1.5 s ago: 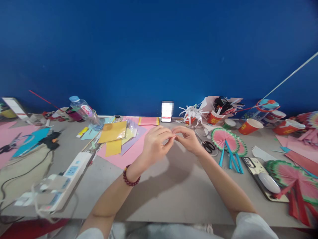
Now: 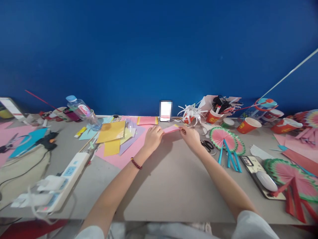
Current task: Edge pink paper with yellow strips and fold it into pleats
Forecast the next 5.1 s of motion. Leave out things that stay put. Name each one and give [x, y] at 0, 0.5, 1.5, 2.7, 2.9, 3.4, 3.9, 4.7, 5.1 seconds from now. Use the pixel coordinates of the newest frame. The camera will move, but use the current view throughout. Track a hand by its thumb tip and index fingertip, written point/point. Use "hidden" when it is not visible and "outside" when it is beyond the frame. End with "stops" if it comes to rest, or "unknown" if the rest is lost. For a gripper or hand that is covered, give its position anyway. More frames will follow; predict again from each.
pink paper with yellow edges: [170, 129] [168, 136] stops
left hand: [163, 133]/[163, 135] [161, 140]/[160, 143] [161, 140]/[162, 143] [159, 141]/[160, 142] [159, 140]/[160, 142] [158, 141]/[159, 143] [160, 143]/[160, 144] stops
right hand: [182, 132]/[179, 129] [180, 139]/[178, 142] [177, 140]/[176, 141] [179, 143]/[178, 144] [180, 143]/[178, 144] [180, 143]/[178, 144] [183, 142]/[181, 143] stops

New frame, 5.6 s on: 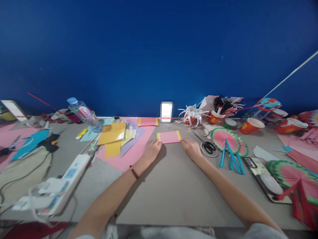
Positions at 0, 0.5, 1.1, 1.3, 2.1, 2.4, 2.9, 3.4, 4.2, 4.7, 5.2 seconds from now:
pink paper with yellow edges: [169, 137] [169, 137] [169, 137] [169, 137] [169, 137] [169, 137] [173, 140] [175, 144] [176, 148] [175, 151] [175, 152]
left hand: [157, 145]/[160, 148] [163, 152]/[166, 144] [168, 155]/[168, 144] [170, 155]/[168, 143] [166, 145]/[166, 144] [165, 142]/[165, 143] [169, 143]/[171, 141] [173, 143]/[176, 140] [174, 145]/[177, 143] stops
right hand: [184, 144]/[182, 145] [180, 148]/[177, 142] [177, 151]/[174, 142] [175, 151]/[171, 142] [181, 142]/[178, 141] [181, 141]/[180, 141] [179, 139]/[177, 140] [179, 142]/[180, 143] [179, 146]/[179, 147] stops

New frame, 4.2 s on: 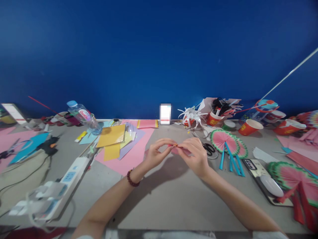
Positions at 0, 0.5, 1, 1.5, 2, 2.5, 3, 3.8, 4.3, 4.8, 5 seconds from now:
pink paper with yellow edges: [174, 150] [174, 153] [173, 154] [173, 157] [174, 159] [172, 161] [171, 162] [172, 159] [169, 158] [166, 152] [167, 154]
left hand: [173, 147]/[176, 146] [173, 147]/[175, 147] [172, 147]/[174, 147] [173, 147]/[174, 148] [175, 147]/[176, 148] [176, 148]/[176, 150] [175, 149]/[175, 153] [176, 150]/[176, 152] [170, 146]/[168, 152] [168, 146]/[168, 148] [168, 146]/[167, 150]
right hand: [178, 148]/[178, 149] [179, 148]/[177, 149] [179, 148]/[177, 150] [178, 148]/[178, 146] [180, 146]/[179, 147] [178, 146]/[178, 149] [178, 144]/[179, 148] [178, 142]/[180, 146] [174, 143]/[175, 145] stops

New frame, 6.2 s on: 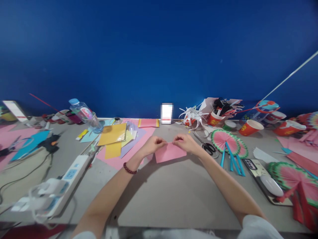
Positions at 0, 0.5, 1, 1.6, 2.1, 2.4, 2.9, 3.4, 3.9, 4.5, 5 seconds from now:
pink paper with yellow edges: [170, 152] [171, 151] [172, 152] [171, 151] [172, 153] [172, 154] [171, 150] [171, 153] [172, 145] stops
left hand: [168, 144]/[167, 147] [170, 144]/[171, 146] [167, 143]/[167, 146] [169, 144]/[169, 145] [167, 144]/[166, 146] [168, 144]/[168, 146] [167, 141]/[167, 141] [168, 141]/[168, 144] [172, 146]/[173, 145] [170, 146]/[175, 143] [170, 147]/[170, 151]
right hand: [174, 142]/[174, 144] [174, 142]/[173, 145] [174, 142]/[174, 145] [173, 142]/[173, 145] [173, 144]/[172, 146] [170, 145]/[172, 147] [170, 141]/[173, 145] [169, 143]/[170, 144] [170, 142]/[171, 144] [171, 142]/[171, 144] [169, 144]/[168, 147]

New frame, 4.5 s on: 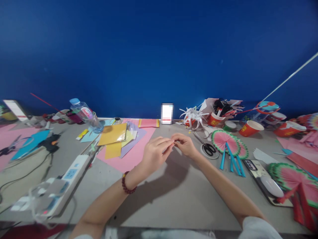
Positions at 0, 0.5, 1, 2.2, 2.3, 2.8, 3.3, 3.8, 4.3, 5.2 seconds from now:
pink paper with yellow edges: [173, 143] [173, 146] [174, 144] [172, 146] [170, 146] [165, 150] [169, 135] [169, 134] [165, 137] [165, 138]
left hand: [171, 146]/[175, 144] [170, 148]/[171, 152] [172, 147]/[173, 146] [171, 147]/[173, 147] [171, 147]/[173, 147] [166, 140]/[168, 131] [171, 150]/[169, 143] [161, 142]/[165, 142] [159, 142]/[159, 144] [162, 145]/[163, 146]
right hand: [171, 142]/[171, 144] [170, 145]/[168, 147] [171, 143]/[169, 145] [171, 143]/[169, 145] [171, 143]/[169, 145] [170, 142]/[170, 144] [176, 134]/[182, 128] [178, 136]/[176, 131] [176, 140]/[175, 141] [173, 143]/[172, 144]

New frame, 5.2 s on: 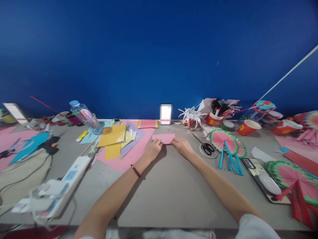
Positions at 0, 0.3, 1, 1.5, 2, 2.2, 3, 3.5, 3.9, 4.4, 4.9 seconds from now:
left hand: [161, 145]/[162, 146] [161, 145]/[161, 146] [157, 143]/[159, 143] [157, 141]/[159, 142] [156, 141]/[158, 142] [156, 141]/[159, 143] [158, 142]/[159, 143] [157, 141]/[158, 143] [156, 142]/[157, 144] stops
right hand: [172, 144]/[172, 144] [172, 143]/[172, 145] [176, 142]/[174, 143] [177, 140]/[175, 141] [176, 138]/[175, 141] [175, 138]/[175, 140] [177, 142]/[176, 142] [178, 142]/[177, 143] stops

